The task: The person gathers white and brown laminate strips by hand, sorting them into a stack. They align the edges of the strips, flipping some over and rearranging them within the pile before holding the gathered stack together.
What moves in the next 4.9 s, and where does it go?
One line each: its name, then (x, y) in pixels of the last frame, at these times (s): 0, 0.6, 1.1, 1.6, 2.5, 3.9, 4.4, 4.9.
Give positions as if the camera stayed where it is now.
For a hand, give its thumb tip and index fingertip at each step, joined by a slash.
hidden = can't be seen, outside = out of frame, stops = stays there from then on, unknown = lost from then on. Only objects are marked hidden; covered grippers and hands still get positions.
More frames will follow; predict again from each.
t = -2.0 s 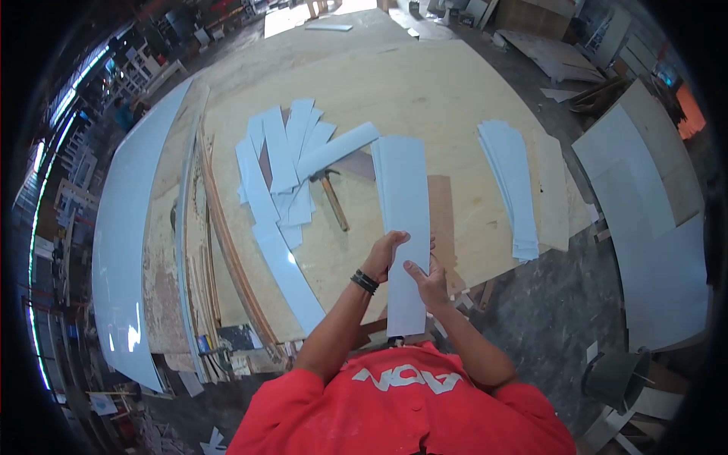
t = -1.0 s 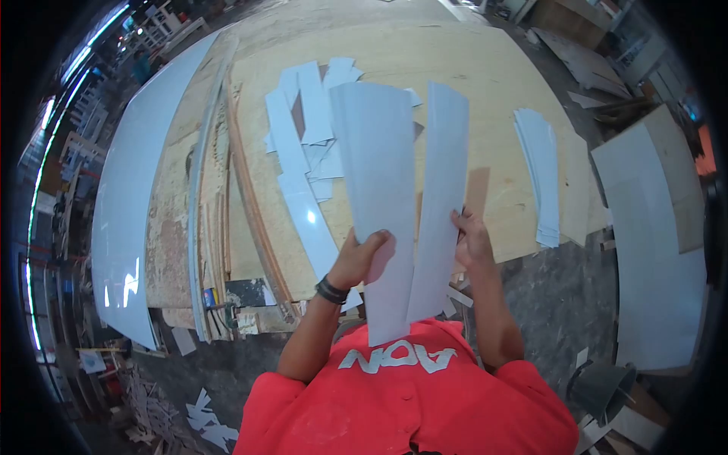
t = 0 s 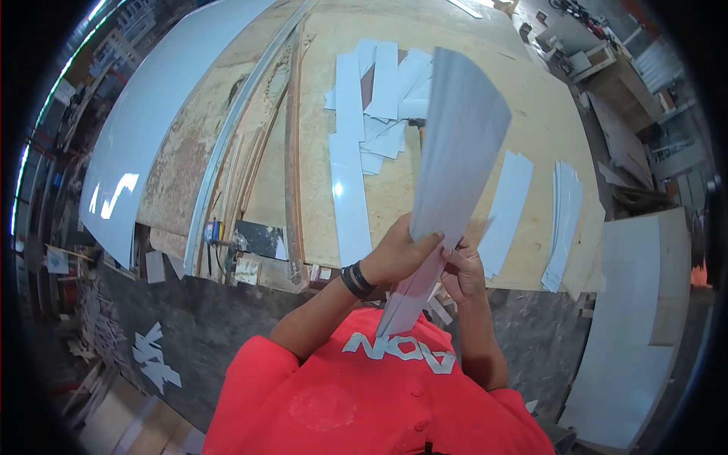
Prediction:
stack of white laminate strips: (446, 188) (428, 195) (437, 186) (430, 176) (442, 185) (440, 181) (441, 176) (445, 173)
left hand: (441, 235)/(444, 224) (429, 233)/(429, 224) (426, 225)/(432, 224) (422, 227)/(425, 229) (434, 238)/(438, 238) (429, 226)/(434, 230) (438, 227)/(444, 227) (443, 227)/(454, 224)
right hand: (445, 247)/(445, 232) (520, 230)/(524, 233) (443, 248)/(447, 233) (510, 223)/(505, 211) (460, 239)/(450, 225) (443, 240)/(445, 223) (474, 232)/(471, 221) (545, 232)/(542, 229)

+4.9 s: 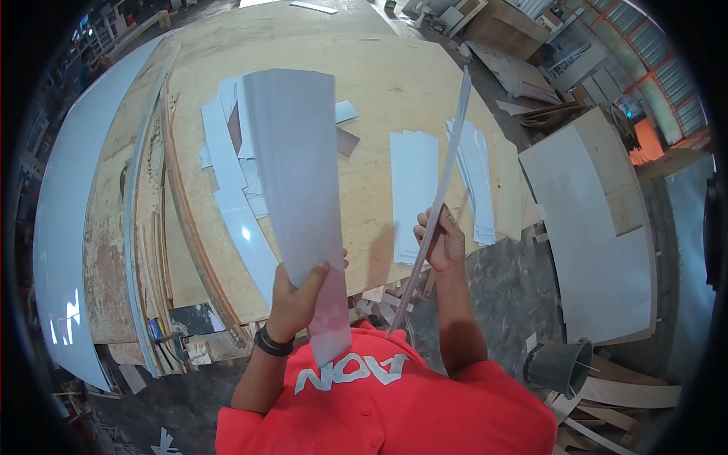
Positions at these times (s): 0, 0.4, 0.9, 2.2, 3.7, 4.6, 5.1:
stack of white laminate strips: (303, 205) (339, 204) (329, 208) (298, 214) (301, 209) (310, 215) (293, 228)
left hand: (320, 260)/(334, 250) (343, 265)/(343, 247) (323, 267)/(323, 255) (306, 258)/(307, 248) (303, 267)/(312, 263) (303, 272)/(313, 268) (300, 270)/(313, 276)
right hand: (443, 207)/(438, 206) (383, 231)/(376, 221) (399, 222)/(394, 213) (333, 253)/(329, 237) (327, 265)/(325, 246) (375, 239)/(368, 227) (427, 191)/(429, 185)

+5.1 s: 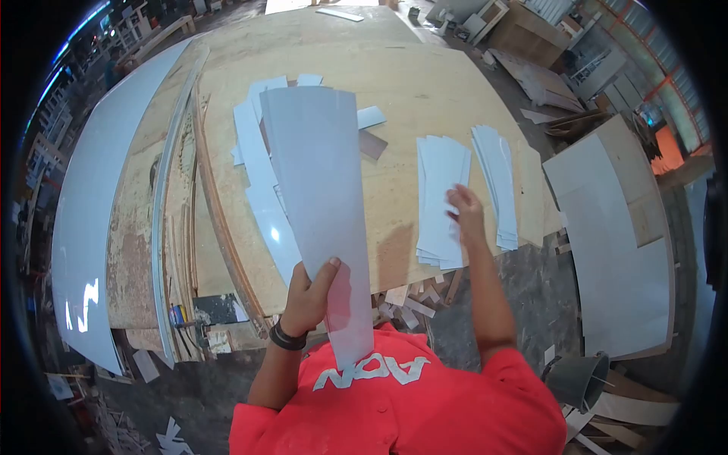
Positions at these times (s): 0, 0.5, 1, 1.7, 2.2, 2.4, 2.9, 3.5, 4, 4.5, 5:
stack of white laminate strips: (326, 216) (342, 216) (345, 206) (350, 218) (361, 214) (331, 215) (215, 271) (205, 278) (257, 270) (373, 206) (450, 201)
single white laminate strip: (274, 239) (274, 239) (274, 239) (274, 239) (274, 239) (274, 239) (274, 239) (259, 252) (258, 254) hidden hidden
left hand: (331, 256)/(343, 263) (337, 263)/(346, 265) (341, 266)/(352, 265) (355, 266)/(359, 266) (353, 254)/(358, 260) (335, 248)/(341, 251) (207, 277)/(212, 268) (199, 283)/(202, 273) (243, 267)/(245, 261) (376, 225)/(350, 193) (428, 231)/(413, 213)
right hand: (452, 192)/(453, 187) (367, 263)/(366, 246) (392, 248)/(382, 233) (411, 224)/(403, 213) (400, 234)/(399, 223) (449, 203)/(445, 193) (333, 297)/(343, 273) (321, 312)/(332, 298) (337, 300)/(338, 297) (408, 297)/(405, 280) (462, 247)/(475, 245)

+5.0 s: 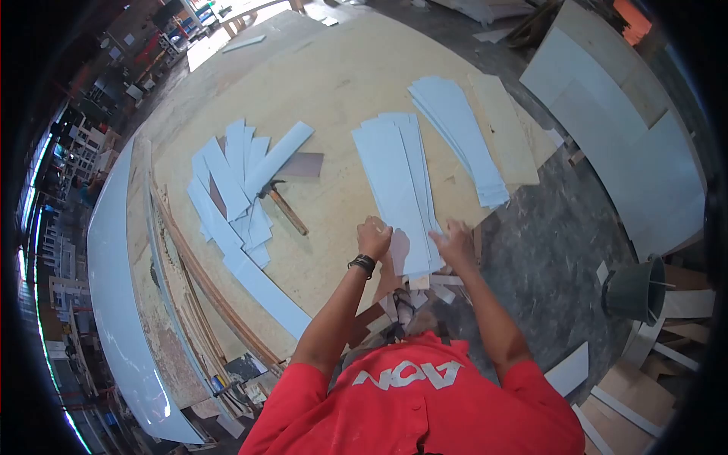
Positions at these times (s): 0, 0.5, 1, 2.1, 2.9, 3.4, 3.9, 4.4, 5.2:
stack of white laminate strips: (400, 188) (398, 188) (393, 185) (356, 184) (372, 202) (375, 201) (370, 196) (367, 191) (365, 189)
left hand: (391, 229)/(370, 215) (397, 238)/(387, 231) (391, 235)/(392, 233) (369, 170)/(334, 151) (373, 192)/(349, 178) (375, 191)/(351, 178) (376, 194)/(351, 181) (375, 193)/(354, 184) (376, 191)/(359, 181)
right hand: (430, 234)/(448, 223) (411, 235)/(432, 227) (401, 232)/(417, 227) (390, 248)/(392, 220) (445, 276)/(447, 252) (426, 275)/(426, 237) (415, 253)/(414, 220) (414, 244)/(411, 211) (390, 245)/(394, 236)

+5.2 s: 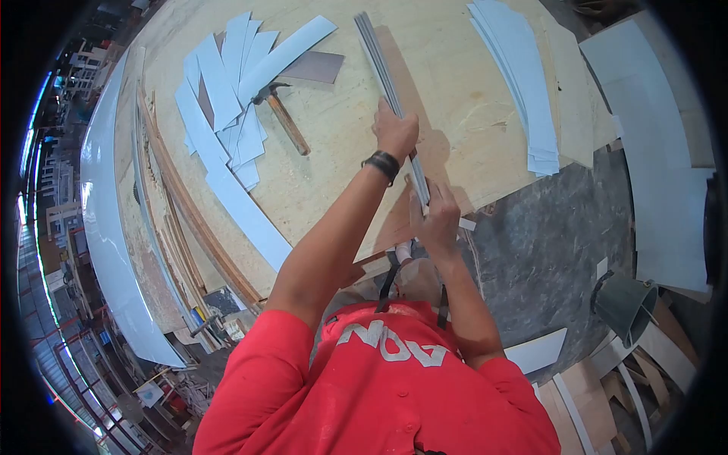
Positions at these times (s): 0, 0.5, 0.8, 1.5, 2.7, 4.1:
stack of white laminate strips: (396, 111) (395, 144) (382, 161) (377, 168) stops
left hand: (409, 117)/(387, 98) (419, 179)/(412, 179) (398, 198)/(397, 200) (390, 203)/(401, 201) stops
right hand: (415, 195)/(422, 184) (402, 243)/(416, 230) (394, 246)/(397, 245) (418, 241)/(421, 230) (403, 255)/(414, 220) (400, 257)/(411, 233)

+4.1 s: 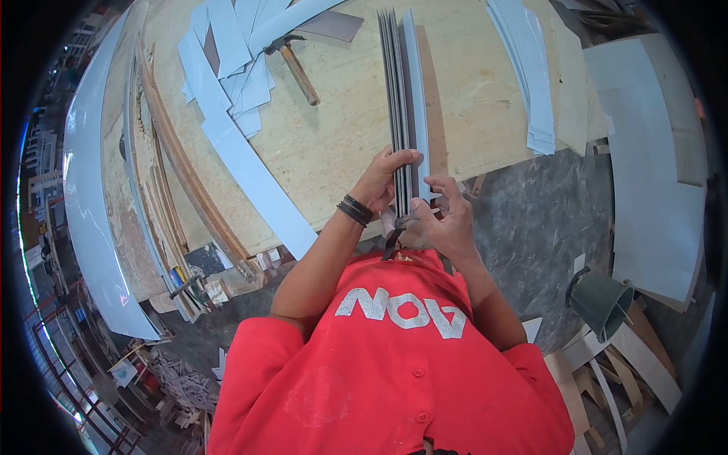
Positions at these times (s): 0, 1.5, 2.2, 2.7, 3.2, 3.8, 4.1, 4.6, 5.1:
right hand: (416, 202)/(428, 179) (418, 207)/(425, 195) (421, 205)/(427, 192) (423, 204)/(428, 189) (433, 205)/(431, 187) (430, 207)/(423, 192) (435, 202)/(431, 191) (420, 204)/(430, 192) (420, 203)/(429, 190)

